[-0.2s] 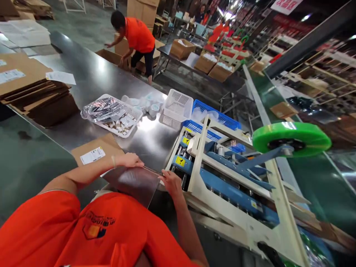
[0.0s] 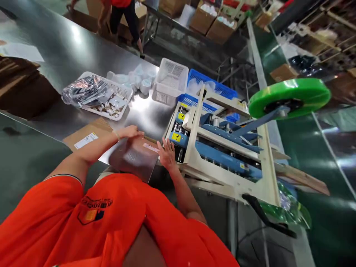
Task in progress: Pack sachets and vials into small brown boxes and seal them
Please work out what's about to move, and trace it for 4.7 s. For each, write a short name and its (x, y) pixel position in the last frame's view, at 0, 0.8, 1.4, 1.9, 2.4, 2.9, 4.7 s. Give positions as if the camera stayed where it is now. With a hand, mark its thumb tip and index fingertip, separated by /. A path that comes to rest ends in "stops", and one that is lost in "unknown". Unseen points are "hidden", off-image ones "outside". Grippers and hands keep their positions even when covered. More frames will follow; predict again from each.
small brown cardboard box: (135, 154) (141, 151) (152, 133) (150, 142) (147, 142) (147, 138) (146, 145)
bubble-wrapped round container: (146, 86) (146, 86) (146, 86) (146, 86) (142, 89) (155, 124) hidden
left hand: (144, 134)/(136, 139) (142, 153)/(138, 151) unknown
right hand: (160, 151)/(157, 144) (145, 146)/(142, 151) (151, 138)/(157, 135) (139, 91)/(142, 88) (144, 84)/(145, 86) (158, 129)/(162, 138) unknown

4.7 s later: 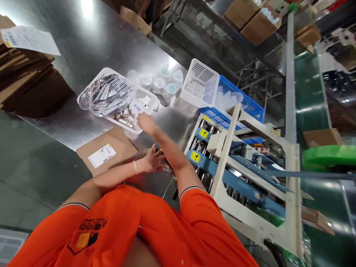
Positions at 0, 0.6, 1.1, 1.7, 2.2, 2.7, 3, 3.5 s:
small brown cardboard box: (163, 162) (168, 162) (167, 163) (165, 164) (157, 159) (162, 158) (160, 156) (158, 157)
white printed sachet: hidden hidden (126, 96) (160, 116) (157, 157) (162, 158) (162, 152) hidden

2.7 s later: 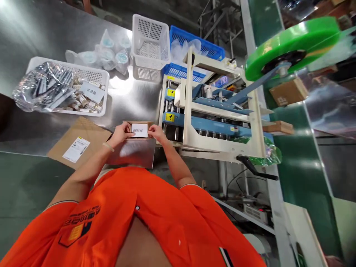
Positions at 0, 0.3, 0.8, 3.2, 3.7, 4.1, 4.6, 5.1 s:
small brown cardboard box: (139, 131) (138, 130) (138, 132) hidden hidden hidden hidden (275, 123)
small brown cardboard box: (80, 145) (80, 145) (80, 145) (137, 152) (144, 149) (141, 146) (139, 141) (139, 126)
left hand: (135, 133)/(128, 130) (134, 133)/(131, 132) (135, 138)/(131, 122) unknown
right hand: (147, 131)/(148, 131) (145, 128)/(146, 129) (139, 144)/(141, 124) (160, 136)/(155, 129) (143, 147)/(136, 144) (140, 143)/(139, 146) (140, 145)/(144, 129) (141, 137)/(144, 135)

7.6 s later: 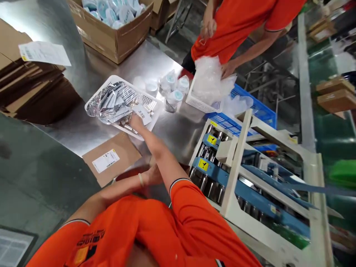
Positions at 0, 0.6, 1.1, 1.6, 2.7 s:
small brown cardboard box: (153, 165) (170, 168) (172, 169) (173, 170) (165, 162)
white printed sachet: hidden hidden (125, 112) (175, 135) (167, 160)
left hand: (166, 170)/(165, 164) (172, 179)/(167, 176) unknown
right hand: (131, 119)/(133, 116) (157, 135)/(154, 137) (129, 112)/(125, 111) (186, 131)/(185, 133) (173, 162)/(171, 162)

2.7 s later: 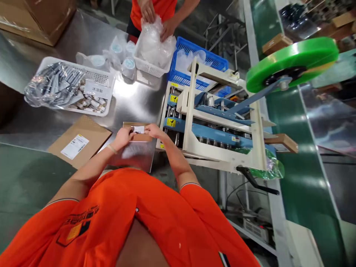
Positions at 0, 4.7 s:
small brown cardboard box: (138, 132) (281, 139)
small brown cardboard box: (79, 142) (131, 130)
left hand: (136, 135)/(134, 134) (130, 141)/(125, 122)
right hand: (144, 130)/(144, 130) (137, 140)/(138, 143)

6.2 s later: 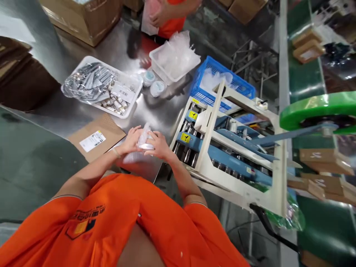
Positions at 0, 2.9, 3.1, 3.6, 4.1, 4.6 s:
small brown cardboard box: (140, 152) hidden (147, 144) (144, 143) stops
white printed sachet: (123, 93) (120, 92) (127, 89) (144, 140) (143, 142) (145, 137)
right hand: (142, 151)/(142, 143) (126, 102)/(132, 92) (132, 99)/(133, 96) (150, 143)/(149, 140) (145, 140)/(139, 137) (150, 138)/(148, 137)

